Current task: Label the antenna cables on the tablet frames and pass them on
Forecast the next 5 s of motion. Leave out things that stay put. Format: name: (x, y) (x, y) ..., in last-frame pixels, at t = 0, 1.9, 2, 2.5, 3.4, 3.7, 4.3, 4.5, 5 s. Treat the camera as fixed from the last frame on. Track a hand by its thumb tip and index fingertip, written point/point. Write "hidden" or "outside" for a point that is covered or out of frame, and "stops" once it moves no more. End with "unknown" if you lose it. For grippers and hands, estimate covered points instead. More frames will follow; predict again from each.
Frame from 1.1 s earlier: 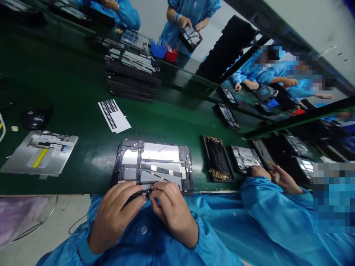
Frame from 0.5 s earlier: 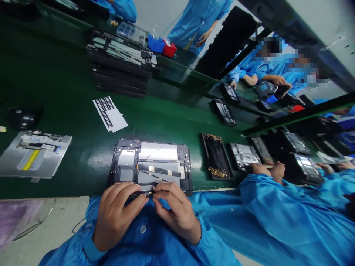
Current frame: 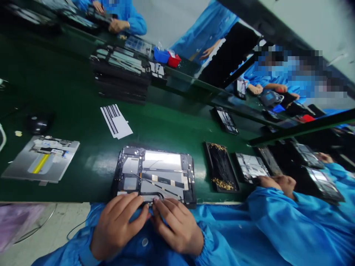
open black tablet frame: (155, 175) (155, 175) (155, 175) (155, 175) (155, 175) (155, 175) (165, 173) (173, 130) (163, 132)
left hand: (145, 215)/(149, 212) (152, 217)/(164, 211) (164, 219)/(173, 214) (178, 212)/(180, 208) (181, 205)/(183, 203) (181, 208)/(183, 205) (129, 177)/(121, 151) (147, 128)/(146, 117) (109, 133)/(110, 119)
right hand: (156, 220)/(151, 215) (193, 207)/(188, 207) (189, 207)/(185, 207) (185, 204)/(181, 202) (190, 204)/(190, 202) (187, 209)/(184, 200) (190, 197)/(204, 171) (191, 154)/(200, 133) (152, 132)/(150, 128)

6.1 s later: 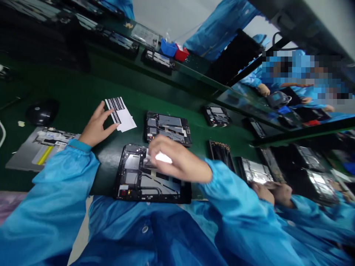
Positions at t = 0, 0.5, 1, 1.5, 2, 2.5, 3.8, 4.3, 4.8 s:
left hand: (115, 122)/(115, 112) (140, 206)/(143, 205) (141, 203)/(147, 202) (146, 200)/(148, 200) (139, 200)/(139, 199) (116, 141)/(118, 137) (140, 196)/(150, 189) (173, 206)/(175, 205) (174, 205)/(177, 200)
right hand: (150, 156)/(149, 161) (153, 202)/(150, 204) (154, 202)/(151, 202) (156, 202)/(153, 200) (155, 209)/(151, 201) (153, 179)/(146, 171) (187, 202)/(182, 201) (181, 200)/(177, 198) (181, 199)/(176, 197)

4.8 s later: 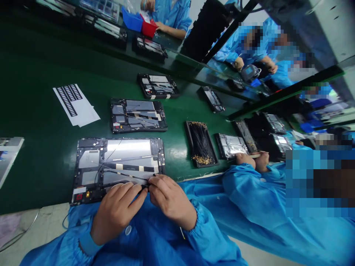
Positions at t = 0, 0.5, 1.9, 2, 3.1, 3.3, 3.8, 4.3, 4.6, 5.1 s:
open black tablet frame: (158, 86) (158, 86) (158, 86) (158, 86) (118, 169) (116, 164) stops
white sheet of black labels: (76, 105) (76, 105) (76, 105) (76, 105) (76, 105) (76, 105) (71, 111) (71, 108) (75, 108) (75, 108)
left hand: (139, 200)/(146, 193) (140, 197)/(146, 191) (102, 105)/(100, 101) (103, 94)/(100, 90) (59, 184)/(64, 162) (50, 132)/(59, 122) (71, 126)/(62, 105) (74, 122)/(67, 102) (52, 133)/(53, 127) (96, 198)/(101, 193)
right hand: (150, 191)/(146, 189) (155, 191)/(152, 191) (160, 118)/(161, 107) (165, 91)/(164, 89) unknown

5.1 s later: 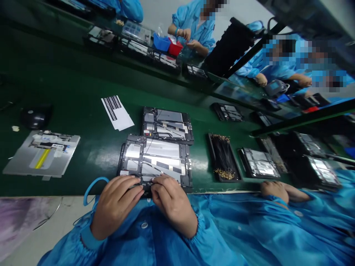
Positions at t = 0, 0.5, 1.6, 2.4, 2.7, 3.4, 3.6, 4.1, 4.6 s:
left hand: (138, 191)/(143, 188) (140, 190)/(147, 186) (143, 185)/(146, 181) (114, 125)/(112, 111) (114, 128)/(109, 112) (109, 120)/(106, 110) (147, 178)/(150, 171) (174, 188)/(176, 186) (172, 187)/(176, 186)
right hand: (154, 189)/(150, 189) (154, 189)/(150, 187) (155, 195)/(152, 185) (129, 128)/(127, 128) (116, 122)/(116, 124) (190, 182)/(187, 183) (189, 191)/(186, 191) (181, 186)/(178, 185) (187, 189)/(184, 186)

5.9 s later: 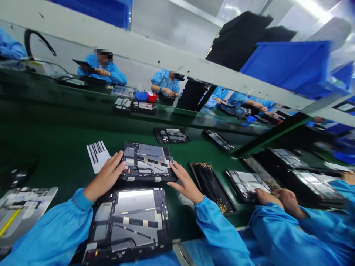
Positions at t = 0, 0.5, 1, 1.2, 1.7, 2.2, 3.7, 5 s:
open black tablet frame: (172, 135) (163, 130) (158, 127) (156, 122) (141, 229) (136, 217) stops

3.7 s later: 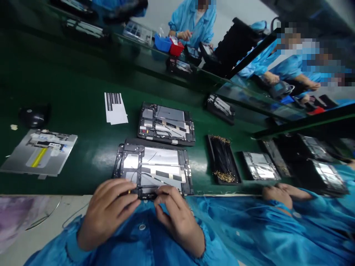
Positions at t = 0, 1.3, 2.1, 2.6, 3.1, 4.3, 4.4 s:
white sheet of black labels: (115, 108) (115, 108) (115, 108) (112, 111) (111, 110) (127, 107) (127, 107)
left hand: (133, 198)/(136, 195) (141, 201)/(148, 199) (118, 161)/(124, 156) (108, 122)/(101, 101) (108, 121)/(99, 99) (174, 206)/(178, 203) (174, 204)/(178, 201)
right hand: (160, 204)/(155, 206) (157, 201)/(154, 199) (141, 198)/(137, 187) (109, 114)/(110, 115) (105, 115)/(106, 112) (189, 198)/(183, 193) (188, 198)/(182, 193)

